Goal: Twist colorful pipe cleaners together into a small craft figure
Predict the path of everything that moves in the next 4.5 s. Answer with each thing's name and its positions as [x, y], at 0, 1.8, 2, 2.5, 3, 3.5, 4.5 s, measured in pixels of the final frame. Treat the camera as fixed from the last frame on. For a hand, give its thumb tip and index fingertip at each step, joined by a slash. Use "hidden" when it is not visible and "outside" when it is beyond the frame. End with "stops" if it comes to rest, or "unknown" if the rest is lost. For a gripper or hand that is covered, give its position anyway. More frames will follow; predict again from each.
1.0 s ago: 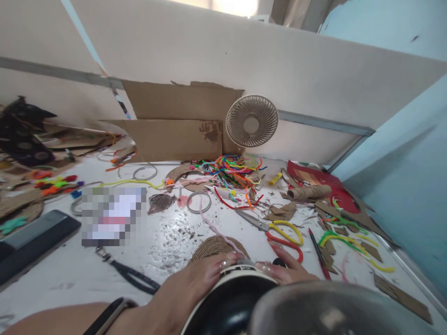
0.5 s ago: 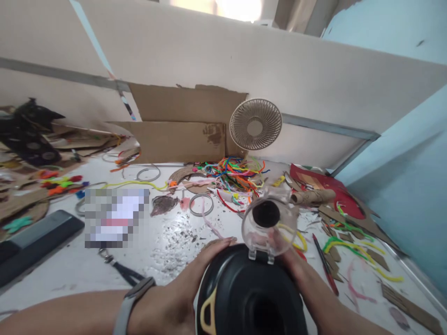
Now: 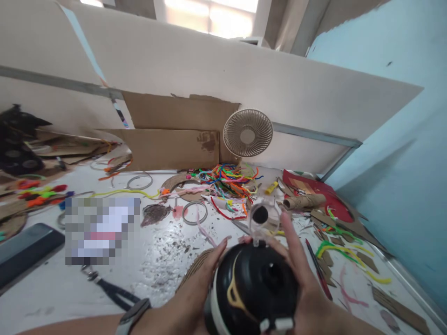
black and white water jug with clear flip lid: [251, 290] [270, 168] stops
pale pink pipe cleaner: [207, 236] [207, 236] [207, 236] [209, 230] [204, 226] [198, 239] [199, 233]
left hand: outside/[217, 243] [209, 314]/[222, 252] [196, 284]/[209, 251] [212, 270]/[218, 257] [199, 214]/[207, 219] [198, 219]/[199, 231] [192, 219]/[203, 220]
right hand: [259, 332]/[293, 218] [287, 171]/[296, 156] [242, 225]/[238, 217] [213, 228]/[213, 228] [212, 230]/[207, 232] [206, 240]/[203, 242] [225, 225]/[216, 226]

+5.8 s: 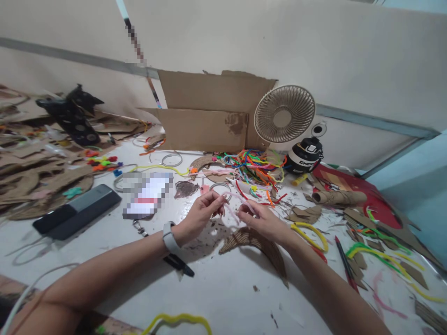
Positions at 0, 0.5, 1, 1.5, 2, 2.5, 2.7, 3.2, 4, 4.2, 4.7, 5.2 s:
pale pink pipe cleaner: [233, 209] [232, 217] [233, 211] [235, 214] [236, 235] [237, 232] [238, 226] [236, 211] [226, 240] [227, 241] [224, 242] [235, 243]
left hand: [225, 198]/[223, 206] [229, 205]/[225, 213] [226, 200]/[223, 210] [231, 206]/[227, 215] [236, 228]/[226, 238] [236, 228]/[229, 244] [233, 217]/[228, 232] [229, 208]/[228, 221] [227, 204]/[227, 217] [231, 211]/[229, 224] [230, 214]/[227, 227] [235, 224]/[231, 232]
right hand: [238, 214]/[241, 217] [233, 218]/[234, 224] [238, 212]/[240, 223] [243, 207]/[241, 209] [245, 216]/[246, 225] [244, 218]/[245, 224] [245, 212]/[247, 216] [246, 215]/[246, 218] [238, 211]/[239, 226] [244, 203]/[247, 224] [247, 204]/[255, 224] [244, 207]/[254, 226]

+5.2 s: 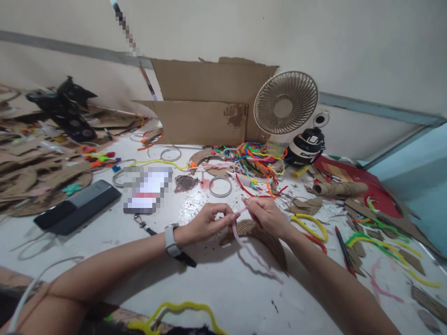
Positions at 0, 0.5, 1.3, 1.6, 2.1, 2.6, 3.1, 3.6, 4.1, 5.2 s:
pale pink pipe cleaner: [236, 234] [234, 236] [235, 218] [240, 236] [241, 228] [233, 232] [240, 228] [237, 218] [238, 221] [233, 210]
left hand: [236, 216]/[233, 225] [236, 220]/[234, 227] [230, 203]/[231, 208] [229, 202]/[230, 209] [225, 193]/[226, 203] [229, 201]/[226, 209] [231, 216]/[225, 223] [230, 201]/[232, 218] [235, 218]/[231, 230] [230, 204]/[228, 212]
right hand: [245, 200]/[255, 218] [246, 201]/[258, 218] [239, 207]/[236, 213] [227, 214]/[227, 226] [232, 209]/[231, 222] [227, 218]/[226, 231] [234, 223]/[237, 225] [243, 207]/[246, 210] [241, 209]/[243, 213] [241, 215]/[240, 223]

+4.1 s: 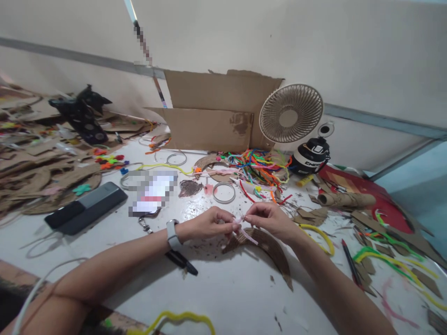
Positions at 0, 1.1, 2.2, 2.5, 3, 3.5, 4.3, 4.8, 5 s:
pale pink pipe cleaner: [242, 230] [237, 218] [236, 218] [232, 222] [240, 240] [244, 223] [243, 231] [244, 233] [245, 235]
left hand: [239, 226]/[233, 238] [234, 212]/[232, 220] [233, 207]/[225, 224] [231, 207]/[225, 224] [238, 240]/[220, 248] [239, 223]/[232, 228] [239, 224]/[232, 236] [238, 225]/[232, 244] [238, 225]/[232, 237]
right hand: [245, 217]/[247, 221] [244, 224]/[244, 232] [242, 227]/[239, 231] [234, 231]/[234, 239] [239, 235]/[242, 238] [249, 218]/[250, 222] [245, 223]/[244, 228] [247, 225]/[248, 234] [246, 225]/[251, 235]

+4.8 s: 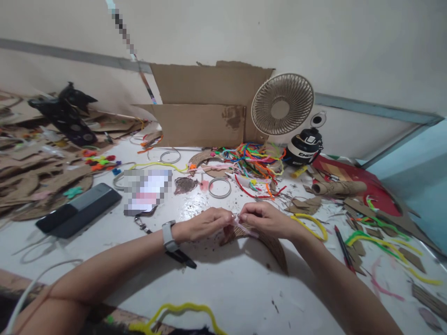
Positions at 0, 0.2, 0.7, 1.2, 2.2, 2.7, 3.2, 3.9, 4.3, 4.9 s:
pale pink pipe cleaner: [240, 224] [241, 226] [240, 224] [240, 222] [238, 219] [236, 219] [236, 211] [232, 208] [233, 211] [240, 195]
left hand: [233, 217]/[228, 236] [233, 218]/[229, 230] [233, 214]/[225, 227] [235, 219]/[229, 227] [236, 226]/[237, 230] [235, 223]/[235, 231] [232, 211]/[232, 217] [224, 197]/[226, 212] [233, 205]/[226, 217] [240, 191]/[233, 201]
right hand: [242, 217]/[243, 225] [241, 217]/[247, 226] [236, 213]/[238, 222] [238, 213]/[240, 222] [242, 212]/[246, 214] [241, 212]/[244, 214] [240, 213]/[240, 215] [237, 211]/[236, 214] [235, 213]/[237, 218] [240, 201]/[241, 207]

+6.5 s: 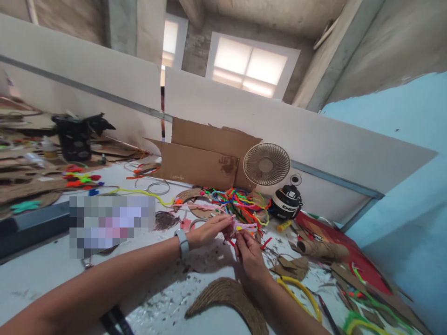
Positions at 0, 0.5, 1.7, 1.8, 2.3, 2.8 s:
left hand: [233, 218]/[230, 231] [236, 222]/[231, 231] [238, 227]/[232, 234] [237, 227]/[233, 234] [236, 228]/[232, 235] [235, 232]/[231, 238]

